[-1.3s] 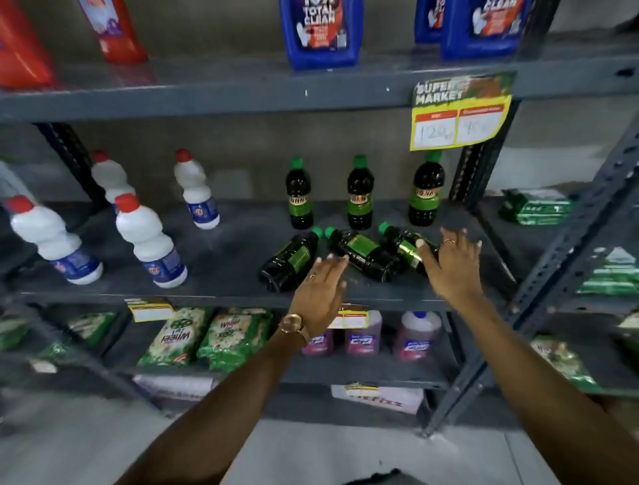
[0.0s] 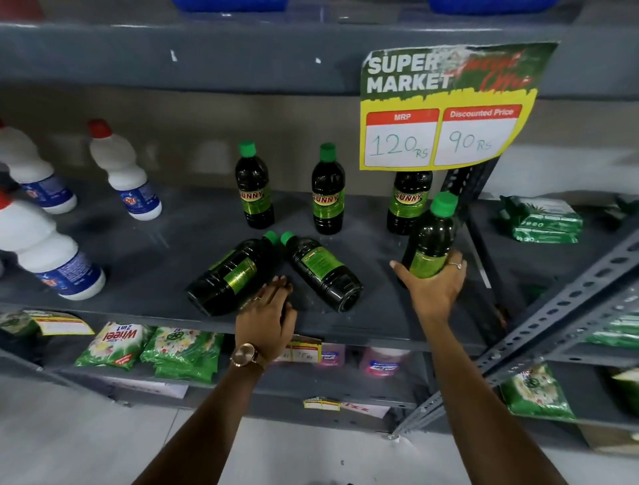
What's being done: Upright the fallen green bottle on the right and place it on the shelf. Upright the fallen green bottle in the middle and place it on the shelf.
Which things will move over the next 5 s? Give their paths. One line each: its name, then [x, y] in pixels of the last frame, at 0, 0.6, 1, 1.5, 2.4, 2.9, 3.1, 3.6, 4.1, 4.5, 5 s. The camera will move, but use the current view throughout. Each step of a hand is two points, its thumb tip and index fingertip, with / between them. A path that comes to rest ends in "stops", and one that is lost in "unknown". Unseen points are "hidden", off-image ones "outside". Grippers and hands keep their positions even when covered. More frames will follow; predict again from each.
dark bottle with green cap and label: [431, 243] [427, 242] [426, 243] [430, 292] stops
dark bottle with green cap and label: [323, 270] [323, 270] [323, 270] [323, 270] [323, 270] [333, 249] [335, 240] [337, 241] [334, 246] [338, 285] [331, 282]
left hand: [289, 307]/[289, 290] [291, 306]/[289, 289] [292, 308]/[290, 292] [291, 307]/[289, 291] [193, 265]/[194, 242] [186, 274]/[189, 257] stops
right hand: [391, 262]/[434, 249] [385, 266]/[440, 252] [389, 274]/[423, 256] [399, 337]/[425, 309] [294, 282]/[329, 245] [301, 259]/[329, 243] [293, 244]/[339, 230] [292, 261]/[335, 247] [293, 278]/[334, 254] [301, 327]/[331, 300] [299, 331]/[348, 288]

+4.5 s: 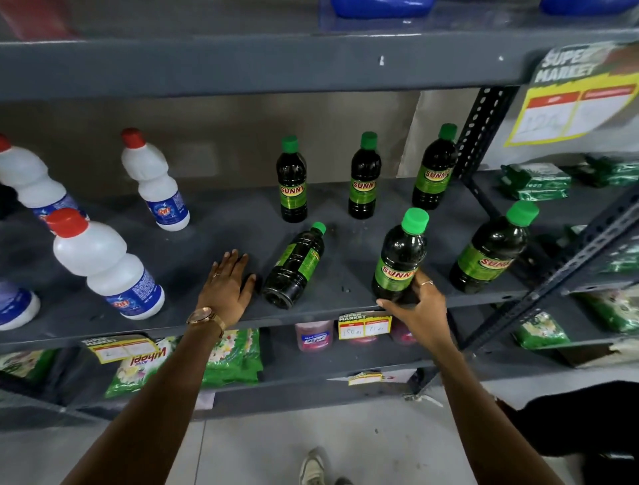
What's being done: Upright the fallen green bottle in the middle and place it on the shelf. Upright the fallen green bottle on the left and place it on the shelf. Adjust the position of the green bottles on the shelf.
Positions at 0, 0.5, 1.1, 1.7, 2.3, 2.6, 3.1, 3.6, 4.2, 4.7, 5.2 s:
dark bottle with green cap and label: [490, 250] [490, 250] [490, 250] [490, 250] [490, 250] [490, 250] [490, 250] [490, 250] [490, 250] [490, 250] [477, 255]
dark bottle with green cap and label: [295, 266] [295, 266] [293, 267] [311, 224] [302, 224] [280, 223] [289, 221] [299, 249] [301, 266] stops
left hand: [251, 277]/[242, 255] [249, 279]/[242, 254] [252, 283]/[244, 260] [249, 278]/[243, 258] [252, 279]/[242, 254] [252, 280]/[241, 256] [252, 279]/[242, 254] [252, 281]/[242, 256] [251, 281]/[238, 260] [390, 347]/[356, 297] [409, 300]/[373, 275]
right hand: [377, 303]/[396, 275] [379, 306]/[408, 262] [274, 242]/[310, 263] [290, 245]/[319, 216] [270, 251]/[313, 229] [284, 271]/[311, 230] [277, 258]/[292, 236] [289, 292]/[306, 259] [293, 319]/[313, 279] [446, 299]/[483, 280] [447, 293]/[471, 271]

